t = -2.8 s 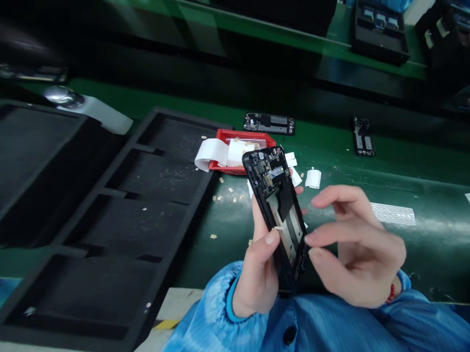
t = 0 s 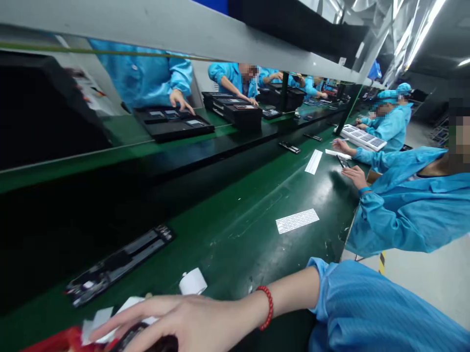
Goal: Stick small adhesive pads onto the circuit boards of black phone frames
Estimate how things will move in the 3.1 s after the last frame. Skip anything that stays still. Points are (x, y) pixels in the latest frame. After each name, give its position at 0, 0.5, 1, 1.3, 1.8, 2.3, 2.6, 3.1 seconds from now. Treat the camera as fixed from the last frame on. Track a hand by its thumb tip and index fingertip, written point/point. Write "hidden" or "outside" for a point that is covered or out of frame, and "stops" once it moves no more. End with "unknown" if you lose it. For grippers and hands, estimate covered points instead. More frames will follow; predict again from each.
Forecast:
black phone frame: (143, 342) outside outside outside hidden outside outside outside

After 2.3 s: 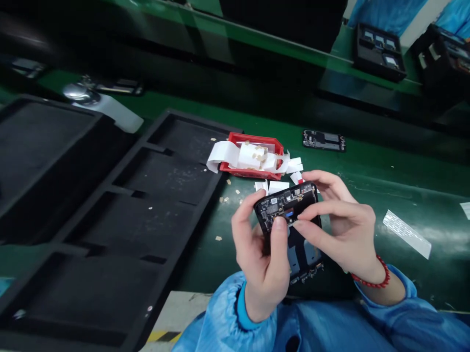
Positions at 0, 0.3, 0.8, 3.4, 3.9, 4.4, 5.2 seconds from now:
black phone frame: (292, 231) (293, 233) (294, 234) (432, 158) stops
black phone frame: (324, 140) (324, 140) (324, 140) (337, 143) (347, 137) (364, 215) (348, 240)
left hand: (279, 217)/(264, 192) (281, 223)/(263, 199) (287, 225)/(270, 198) unknown
right hand: (291, 223)/(296, 227) (292, 224)/(296, 233) (294, 225)/(301, 237) (350, 148)/(352, 130) (354, 148)/(358, 133) (355, 249)/(373, 206) (337, 218)/(339, 218)

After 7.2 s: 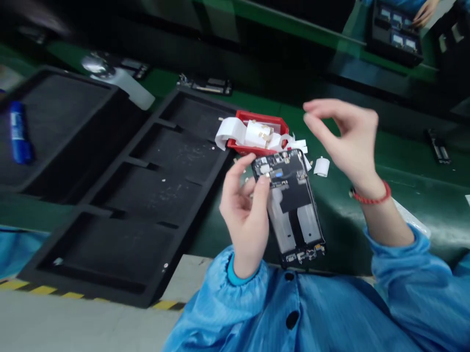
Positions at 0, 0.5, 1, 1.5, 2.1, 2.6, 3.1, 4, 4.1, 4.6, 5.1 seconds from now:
black phone frame: (289, 207) (305, 205) (308, 200) (311, 200) (309, 200) (307, 200) (307, 200) (237, 205) (252, 202) (280, 202) (278, 202)
white backing paper sheet: hidden hidden hidden hidden hidden hidden hidden (296, 209) (301, 214) (307, 226) (304, 190)
left hand: (272, 172)/(255, 155) (291, 190)/(274, 163) (292, 191)/(273, 165) (300, 191)/(280, 166) (299, 186)/(279, 164) (295, 186)/(273, 164) (292, 192)/(271, 166) (240, 201)/(244, 195) (264, 201)/(263, 194) (290, 205)/(293, 203) (290, 192)/(286, 181)
right hand: (304, 119)/(303, 124) (302, 193)/(308, 195) (308, 194)/(311, 201) (308, 193)/(312, 203) (309, 194)/(309, 198) (305, 192)/(312, 188) (305, 188)/(316, 189) (298, 195)/(296, 199) (299, 193)/(297, 198) (308, 205)/(304, 207) (318, 196)/(318, 200)

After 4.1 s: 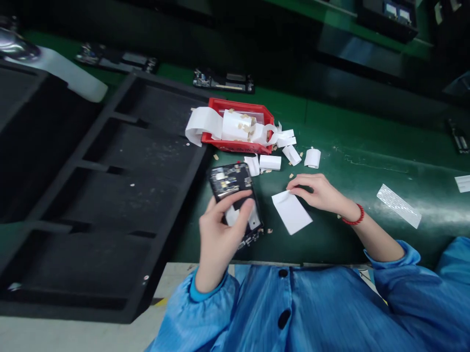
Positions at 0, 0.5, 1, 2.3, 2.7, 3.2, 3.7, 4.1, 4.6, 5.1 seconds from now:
black phone frame: (236, 203) (268, 201) (268, 201) (293, 210) (315, 186) (321, 175) (319, 173) (318, 175) (311, 177) (314, 172)
white backing paper sheet: (292, 211) (297, 227) (289, 189) hidden (291, 189) stops
left hand: (250, 201)/(249, 193) (278, 204)/(281, 202) (277, 190)/(273, 177) (278, 192)/(299, 188) (298, 211)/(326, 182) (311, 202)/(322, 162) (305, 193)/(314, 160) (300, 203)/(315, 169) (290, 188)/(309, 164) (280, 198)/(301, 166)
right hand: (289, 189)/(287, 194) (298, 204)/(294, 206) (306, 195)/(307, 200) (292, 194)/(292, 205) (311, 199)/(325, 215) (315, 201)/(332, 221) (311, 202)/(327, 221) (310, 200)/(322, 220) (306, 194)/(315, 201) (295, 211)/(294, 212)

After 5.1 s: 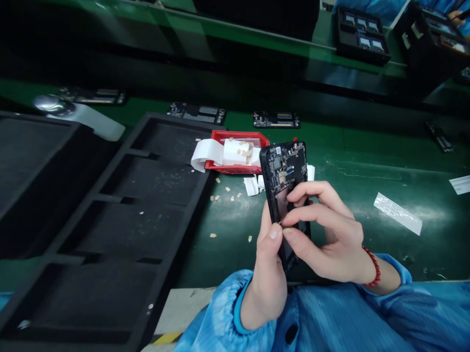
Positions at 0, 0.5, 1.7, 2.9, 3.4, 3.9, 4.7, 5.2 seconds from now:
black phone frame: (287, 201) (288, 201) (288, 197) (403, 120) stops
black phone frame: (276, 119) (276, 119) (276, 119) (302, 126) (287, 166) (297, 200) (292, 201) (291, 201)
left hand: (273, 218)/(290, 187) (275, 216)/(292, 188) (244, 227)/(289, 191) (284, 178)/(284, 176) (270, 172)/(264, 158) (279, 201)/(255, 192) (272, 208)/(282, 202) (271, 199)/(279, 200)
right hand: (285, 229)/(283, 230) (290, 228)/(288, 233) (287, 232)/(288, 223) (314, 123)/(315, 116) (298, 185)/(303, 154) (284, 183)/(284, 178) (286, 197)/(283, 196) (276, 193)/(271, 197)

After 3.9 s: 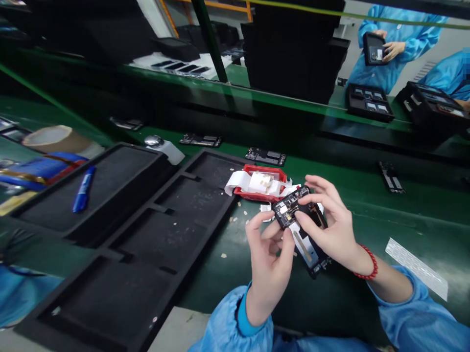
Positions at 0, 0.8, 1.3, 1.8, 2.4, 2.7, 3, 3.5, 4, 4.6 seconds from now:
black phone frame: (305, 230) (301, 229) (300, 230) (301, 228) (292, 232) (271, 255) (267, 260) (275, 251) (276, 248) (273, 246)
left hand: (290, 228)/(272, 218) (284, 232)/(293, 228) (284, 224)/(291, 227) (285, 225)/(295, 229) (270, 222)/(277, 234) (250, 230)/(239, 217) (243, 225)/(237, 212) (261, 233)/(247, 215) (262, 237)/(240, 219) (263, 234)/(241, 216)
right hand: (296, 213)/(296, 209) (296, 224)/(294, 223) (289, 220)/(285, 223) (290, 219)/(289, 221) (291, 205)/(293, 212) (260, 176)/(263, 178) (266, 173)/(267, 179) (275, 232)/(273, 236) (275, 232)/(272, 241) (274, 236)/(267, 239)

